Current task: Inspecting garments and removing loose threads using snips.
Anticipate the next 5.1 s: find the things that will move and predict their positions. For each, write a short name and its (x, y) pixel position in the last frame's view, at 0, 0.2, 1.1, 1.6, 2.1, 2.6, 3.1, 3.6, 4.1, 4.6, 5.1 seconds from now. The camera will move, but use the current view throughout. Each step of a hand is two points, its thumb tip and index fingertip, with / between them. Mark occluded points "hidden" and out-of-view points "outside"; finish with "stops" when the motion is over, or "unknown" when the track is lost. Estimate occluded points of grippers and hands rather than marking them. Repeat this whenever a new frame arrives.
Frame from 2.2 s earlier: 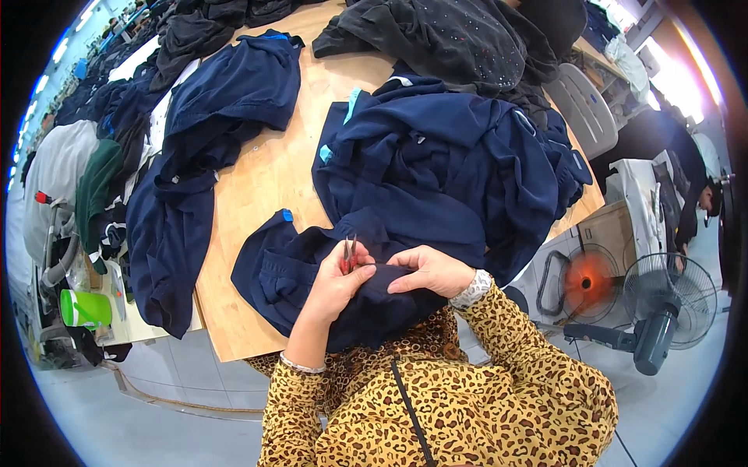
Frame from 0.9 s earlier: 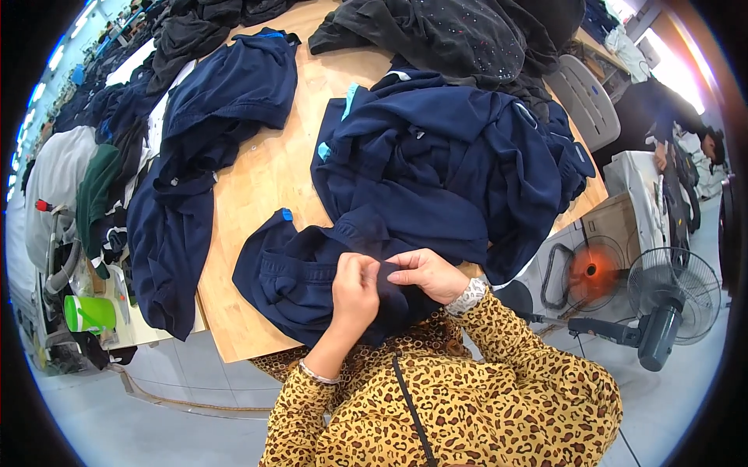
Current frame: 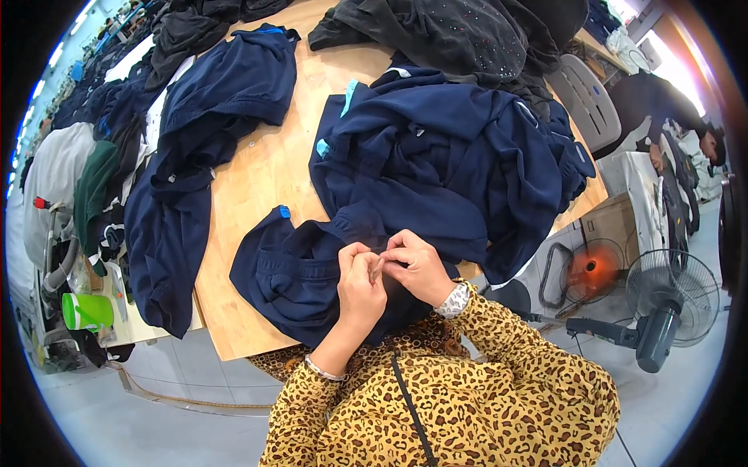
red-handled thread snips: (376, 269) (370, 267) (373, 263) (364, 247) (350, 248) (356, 247) (370, 283) (350, 279) (342, 267) (338, 265) (357, 273)
left hand: (377, 264)/(376, 260) (378, 256)/(373, 251) (376, 274)/(368, 252) (374, 264)/(367, 242) (372, 263)/(367, 237) (380, 257)/(377, 242) (378, 279)/(372, 267) (371, 267)/(367, 269) (366, 262)/(364, 268) (364, 257)/(364, 264) (376, 257)/(378, 262)
right hand: (385, 264)/(385, 256) (385, 258)/(385, 253) (389, 243)/(385, 248) (396, 239)/(390, 244) (448, 216)/(437, 246) (387, 289)/(378, 276) (377, 286)/(375, 271) (379, 282)/(380, 270) (378, 281)/(377, 266) (380, 277)/(383, 259) (379, 267)/(379, 257)

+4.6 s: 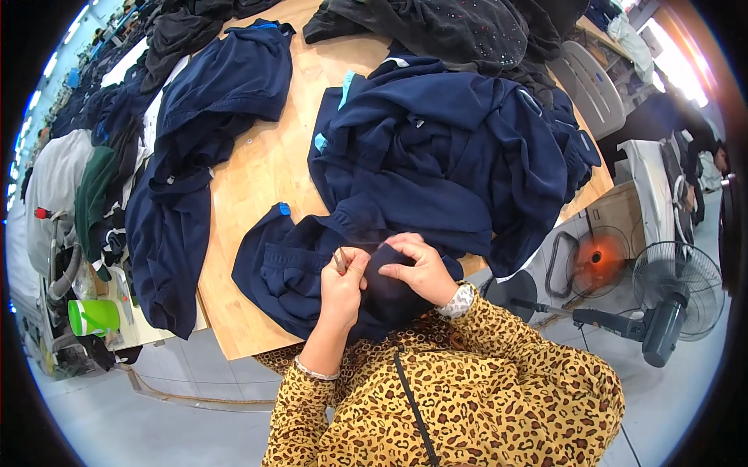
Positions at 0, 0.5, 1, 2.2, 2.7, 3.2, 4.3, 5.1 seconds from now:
red-handled thread snips: (340, 262) (359, 269) (369, 263) (381, 275) (382, 274) (372, 271) (356, 265) (350, 262)
left hand: (365, 253)/(366, 260) (378, 253)/(380, 257) (380, 276)/(372, 250) (382, 288)/(376, 270) (384, 291)/(381, 267) (375, 289)/(375, 265) (376, 281)/(376, 259) (366, 275)/(355, 254)
right hand: (383, 272)/(385, 254) (381, 263)/(381, 252) (406, 247)/(403, 251) (400, 265)/(401, 269) (399, 264)/(398, 268) (424, 257)/(421, 261) (417, 275)/(421, 273) (486, 317)/(484, 319)

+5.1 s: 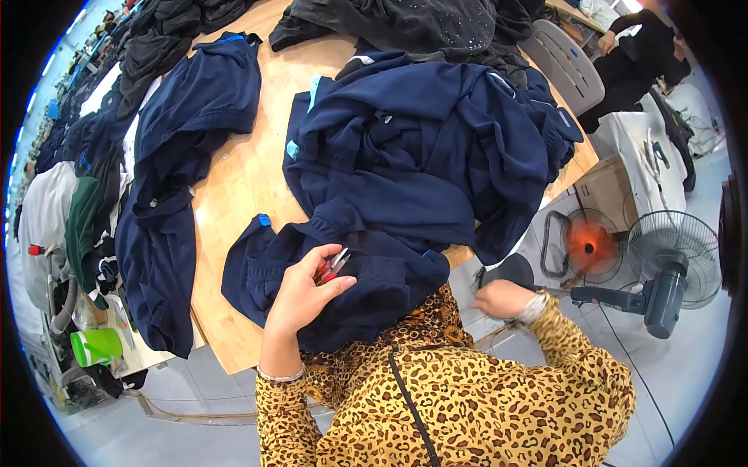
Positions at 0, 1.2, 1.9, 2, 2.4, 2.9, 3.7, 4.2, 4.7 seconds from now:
red-handled thread snips: (333, 266) (342, 282) (338, 272) (334, 270) (349, 282) (353, 283) (342, 282) (334, 287) hidden
left hand: (351, 277)/(338, 257) (362, 284)/(359, 281) (358, 268)/(360, 273) (354, 267)/(358, 271) (363, 291)/(341, 267) (366, 290)/(344, 279) (358, 285)/(339, 270) (354, 272)/(350, 273) (374, 291)/(377, 279)
right hand: (480, 306)/(478, 308) (373, 293)/(366, 278) (377, 289)/(375, 279) (377, 288)/(375, 277) (374, 278)/(375, 267) (373, 281)/(377, 274) (375, 279)/(375, 267) (379, 287)/(372, 266) (399, 298)/(393, 282)

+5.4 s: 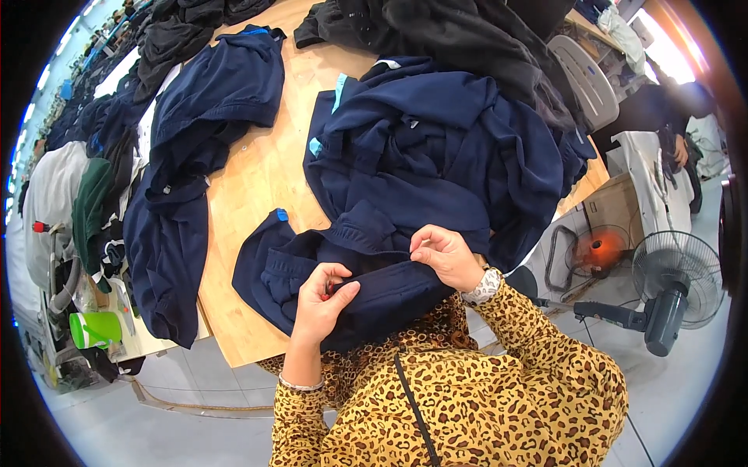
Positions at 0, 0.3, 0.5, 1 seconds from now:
left hand: (357, 284)/(350, 274) (373, 302)/(367, 274) (380, 303)/(376, 279) (369, 294)/(374, 278)
right hand: (411, 255)/(411, 250) (404, 307)/(390, 276) (405, 289)/(393, 267) (402, 285)/(392, 260)

